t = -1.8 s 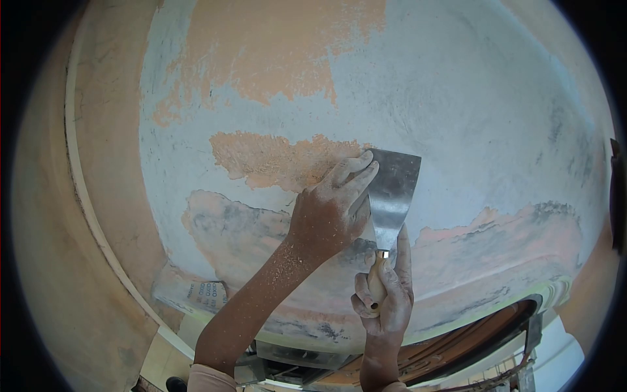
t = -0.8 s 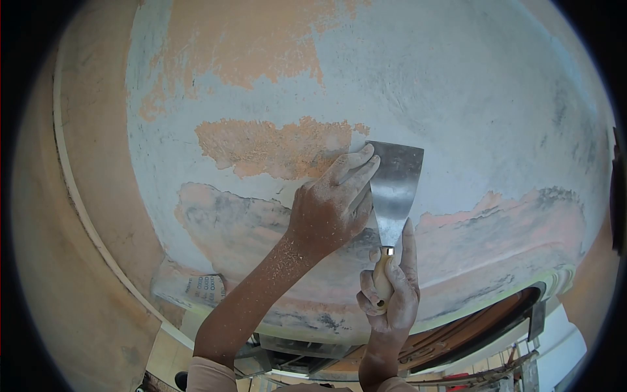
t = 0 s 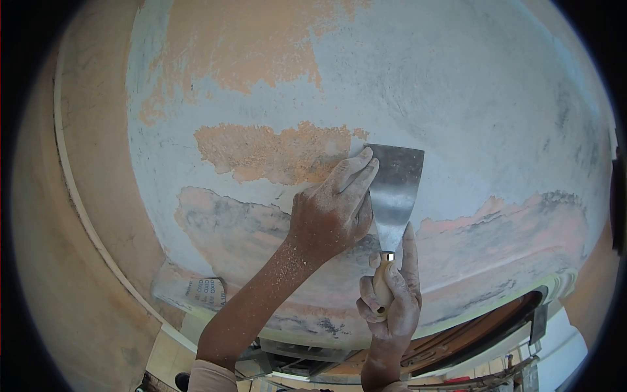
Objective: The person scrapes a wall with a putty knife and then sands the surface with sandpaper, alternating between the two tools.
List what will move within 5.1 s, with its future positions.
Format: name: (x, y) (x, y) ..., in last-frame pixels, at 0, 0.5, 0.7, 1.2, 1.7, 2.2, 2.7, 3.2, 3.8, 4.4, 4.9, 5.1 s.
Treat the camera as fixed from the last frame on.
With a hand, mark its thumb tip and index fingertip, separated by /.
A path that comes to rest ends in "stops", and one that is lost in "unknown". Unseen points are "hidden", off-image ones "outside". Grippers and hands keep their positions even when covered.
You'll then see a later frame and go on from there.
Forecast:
metal putty knife with pale handle: (394, 207) (393, 208) (395, 206) (397, 200) (398, 198) (396, 203) (392, 200) (390, 194) (388, 202) (384, 201) (383, 205) (388, 210)
left hand: (364, 192)/(373, 162) (363, 190)/(372, 162) (363, 190)/(375, 162) (366, 182)/(375, 154) (362, 180)/(375, 152) (365, 184)/(373, 155) (361, 180)/(369, 151) (358, 175)/(367, 144) (356, 182)/(365, 152) (351, 179)/(360, 152) (354, 181)/(362, 156) (357, 187)/(367, 162)
right hand: (393, 264)/(400, 227) (396, 262)/(402, 225) (396, 268)/(401, 229) (404, 266)/(406, 224) (407, 266)/(407, 224) (403, 270)/(405, 226) (395, 268)/(400, 226) (392, 264)/(399, 220) (391, 267)/(397, 225) (386, 263)/(393, 222) (386, 265)/(394, 223) (387, 271)/(397, 228)

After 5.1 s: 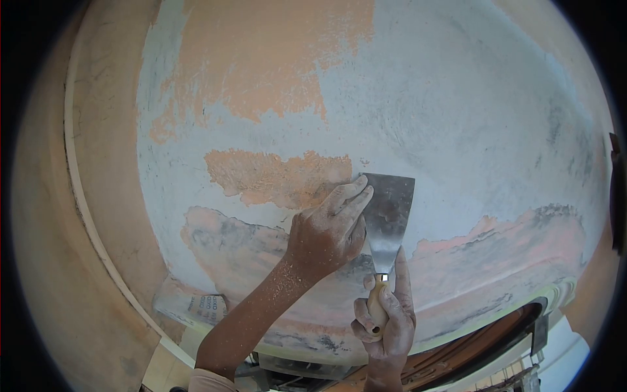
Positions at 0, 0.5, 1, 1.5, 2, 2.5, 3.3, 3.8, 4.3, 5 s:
metal putty knife with pale handle: (386, 232) (390, 227) (391, 224) (391, 227) (390, 226) (388, 232) (389, 228) (389, 228) (387, 223) (395, 219)
left hand: (358, 211)/(367, 189) (362, 207)/(370, 182) (361, 205)/(370, 179) (360, 206)/(369, 182) (360, 205)/(368, 182) (361, 210)/(371, 187) (361, 206)/(372, 184) (361, 207)/(373, 184) (357, 203)/(371, 182) (368, 197)/(381, 174)

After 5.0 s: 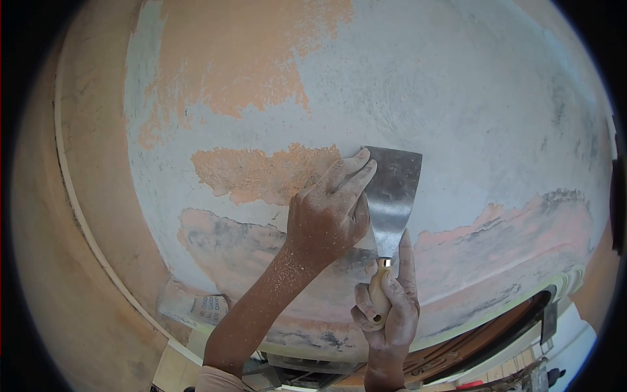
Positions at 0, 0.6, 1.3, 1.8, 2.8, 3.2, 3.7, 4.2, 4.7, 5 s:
metal putty knife with pale handle: (390, 212) (389, 226) (343, 343) (338, 343) (333, 357) (370, 324) (318, 344) (216, 380) outside outside
piece of sandpaper with printed backing: (210, 307) (210, 307) (210, 307) (210, 307) (210, 307) (210, 307) (210, 307) (207, 311) (219, 333) (233, 385)
left hand: (359, 189)/(371, 164) (361, 215)/(371, 194) (292, 317)/(293, 314) (276, 314)/(277, 306) (329, 330)/(316, 324) (277, 323)/(276, 322) (307, 346)/(314, 338) (209, 374)/(217, 369) (225, 387)/(234, 386) outside
right hand: (388, 281)/(396, 239) (385, 288)/(392, 248) (367, 376)/(360, 350) (358, 377)/(352, 352) (353, 385)/(343, 357) (377, 369)/(367, 334) (338, 380)/(328, 352) (211, 321)/(205, 305) (228, 352)/(213, 340) outside/(222, 388)

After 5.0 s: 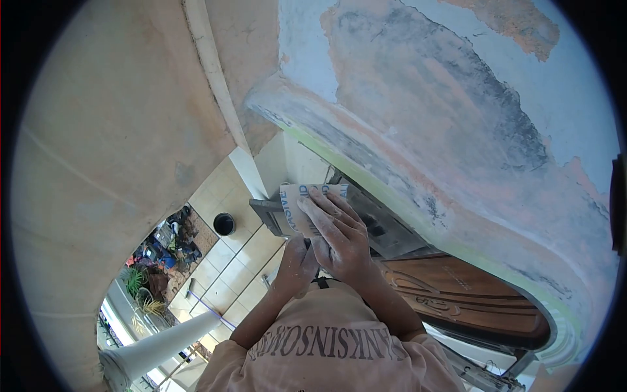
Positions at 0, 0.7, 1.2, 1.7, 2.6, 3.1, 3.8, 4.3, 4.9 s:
metal putty knife with pale handle: (302, 238) (295, 268) (288, 267) (298, 271) (313, 290) (304, 291) (311, 294) (305, 291) (288, 278)
piece of sandpaper with printed backing: (312, 208) (310, 228) (315, 258) (337, 261) (325, 254) (319, 281) (331, 256) (333, 247) (314, 285)
left hand: (318, 245)/(322, 238) (303, 250)/(310, 252) (291, 265)/(303, 261) (309, 274)/(318, 273) (318, 293)/(316, 286) (322, 296)/(320, 275) (318, 305)/(318, 276) (311, 293)/(317, 277) (308, 285)/(308, 265)
right hand: (315, 231)/(304, 205) (323, 244)/(297, 232) (340, 262)/(322, 251) (351, 267)/(336, 263) (343, 246)/(328, 243) (338, 273)/(321, 272) (346, 267)/(330, 262) (348, 263)/(332, 255) (336, 277)/(316, 276)

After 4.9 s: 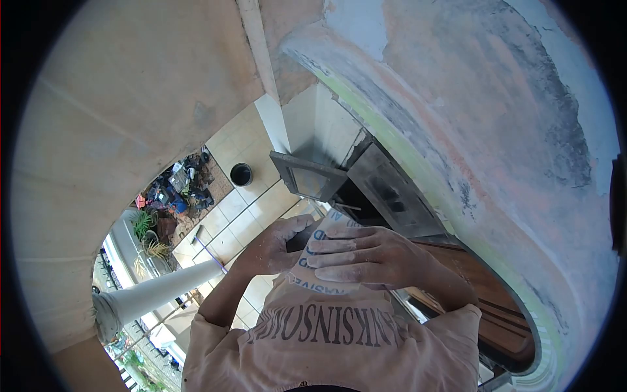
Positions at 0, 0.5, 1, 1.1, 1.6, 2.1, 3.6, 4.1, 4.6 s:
metal putty knife with pale handle: (299, 241) (302, 240) (311, 238) (323, 252) (316, 241) (320, 237) (337, 199) (342, 189) (327, 188)
piece of sandpaper with printed backing: (328, 255) (337, 259) (344, 259) (375, 198) (391, 190) (387, 188) (404, 164) (477, 137) (475, 142)
left hand: (321, 253)/(324, 230) (324, 254)/(316, 233) (331, 258)/(324, 236) (333, 261)/(326, 238) (335, 263)/(329, 236) (338, 251)/(324, 223) (358, 222)/(346, 192) (361, 198)/(341, 179) (344, 193)/(330, 184)
right hand: (355, 250)/(333, 245) (350, 273)/(329, 270) (360, 278)/(341, 270) (386, 213)/(374, 198) (394, 219)/(375, 207) (387, 226)/(370, 210) (399, 206)/(393, 186) (476, 150)/(477, 129) (474, 152)/(472, 134)

